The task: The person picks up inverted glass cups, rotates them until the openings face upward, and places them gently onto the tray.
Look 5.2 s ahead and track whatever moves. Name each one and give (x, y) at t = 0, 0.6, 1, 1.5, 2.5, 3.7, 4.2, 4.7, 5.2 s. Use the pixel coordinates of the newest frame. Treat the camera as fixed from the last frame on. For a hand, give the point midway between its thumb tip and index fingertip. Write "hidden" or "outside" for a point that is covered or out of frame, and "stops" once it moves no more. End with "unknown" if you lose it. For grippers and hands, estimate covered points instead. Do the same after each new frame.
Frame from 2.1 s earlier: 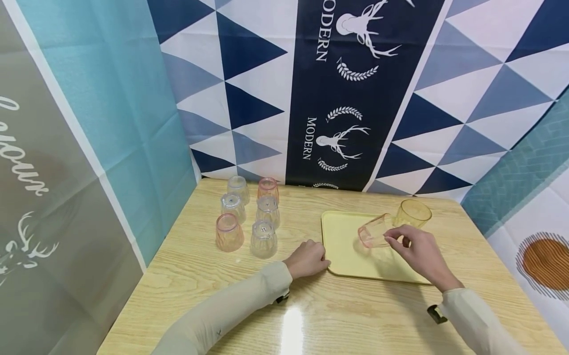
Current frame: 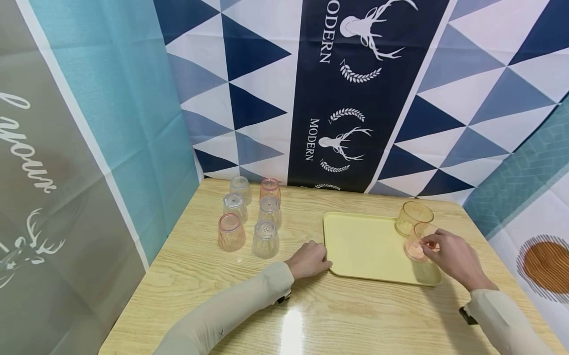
left hand: (335, 267) (335, 267) (335, 267) (336, 267) (336, 267) (324, 249) (306, 234) (288, 232) (283, 232)
right hand: (430, 248) (429, 244) (414, 244) (395, 252) (355, 271) (347, 275) stops

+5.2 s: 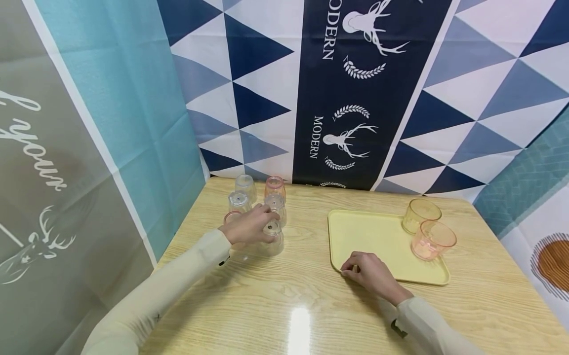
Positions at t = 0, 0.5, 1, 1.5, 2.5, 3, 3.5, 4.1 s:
clear glass cup: (271, 238) (271, 237) (272, 237) (272, 238) (283, 241) (291, 241) (298, 242) (306, 244)
left hand: (287, 230) (288, 231) (288, 231) (287, 232) (294, 233) (302, 233) (306, 235) (310, 240)
right hand: (351, 273) (351, 273) (351, 273) (351, 272) (352, 273) (352, 273) (351, 273) (344, 260)

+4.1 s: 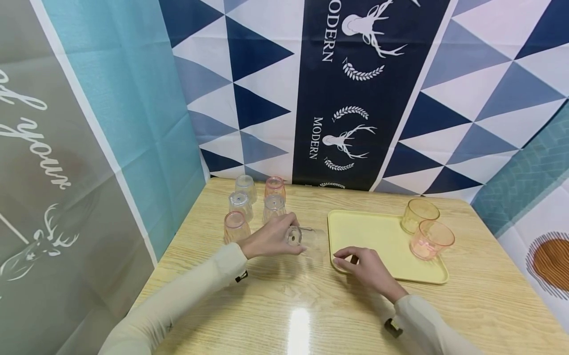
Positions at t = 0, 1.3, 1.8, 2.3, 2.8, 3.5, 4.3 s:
clear glass cup: (306, 243) (323, 240) (336, 235) (349, 229) (357, 226) (366, 222) (376, 215)
left hand: (310, 240) (319, 244) (318, 254) (329, 262) (337, 264) stops
right hand: (343, 259) (347, 247) (361, 240) (373, 235) (380, 233) (390, 228) (395, 217)

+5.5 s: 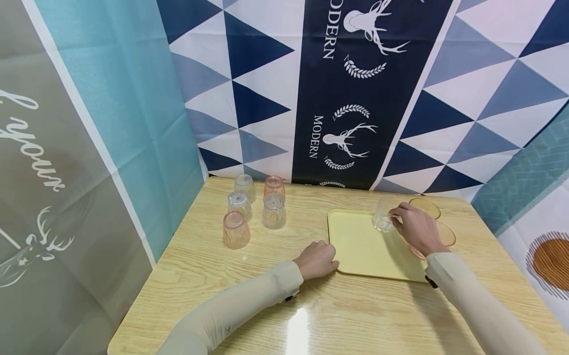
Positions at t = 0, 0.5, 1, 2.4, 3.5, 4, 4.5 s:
left hand: (341, 263) (341, 264) (341, 263) (336, 262) (272, 221) (256, 220) (252, 223)
right hand: (401, 218) (399, 218) (384, 227) (348, 269) stops

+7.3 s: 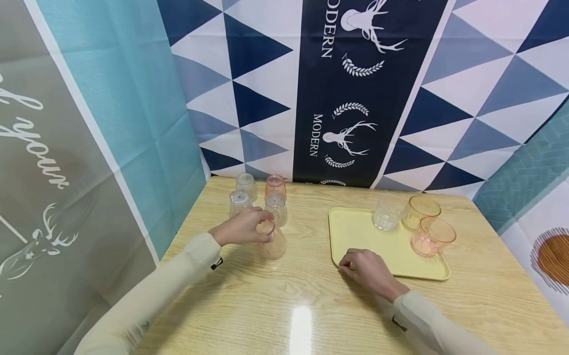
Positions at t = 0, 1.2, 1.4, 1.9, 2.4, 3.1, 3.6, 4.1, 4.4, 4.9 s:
pink glass cup: (270, 240) (303, 245) (307, 244) (314, 243) (316, 243) (322, 238) (339, 229) (356, 230) (368, 234) (382, 235)
left hand: (282, 229) (312, 235) (315, 235) (318, 237) (317, 241) (320, 240) (318, 251) (329, 255) (335, 256) (341, 262)
right hand: (349, 269) (349, 268) (348, 266) (342, 255) (343, 250) (349, 244) (364, 235) (380, 235) (388, 238) (399, 240)

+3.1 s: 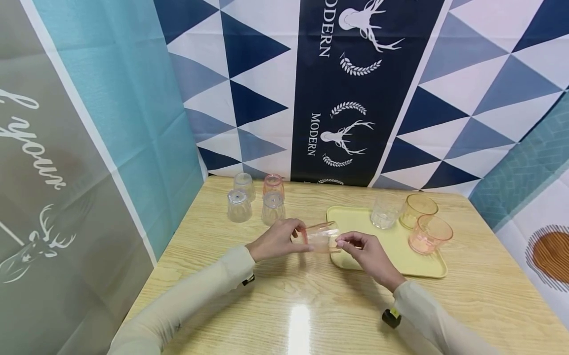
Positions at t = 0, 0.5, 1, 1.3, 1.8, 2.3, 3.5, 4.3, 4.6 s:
pink glass cup: (321, 238) (337, 228) (355, 229) (366, 233) (380, 234) (390, 234) (410, 251) stops
left hand: (318, 240) (317, 250) (327, 255) (333, 255) (340, 261) stops
right hand: (347, 243) (362, 234) (378, 234) (386, 236) (397, 238) (406, 241) (423, 260) (401, 248) (378, 252)

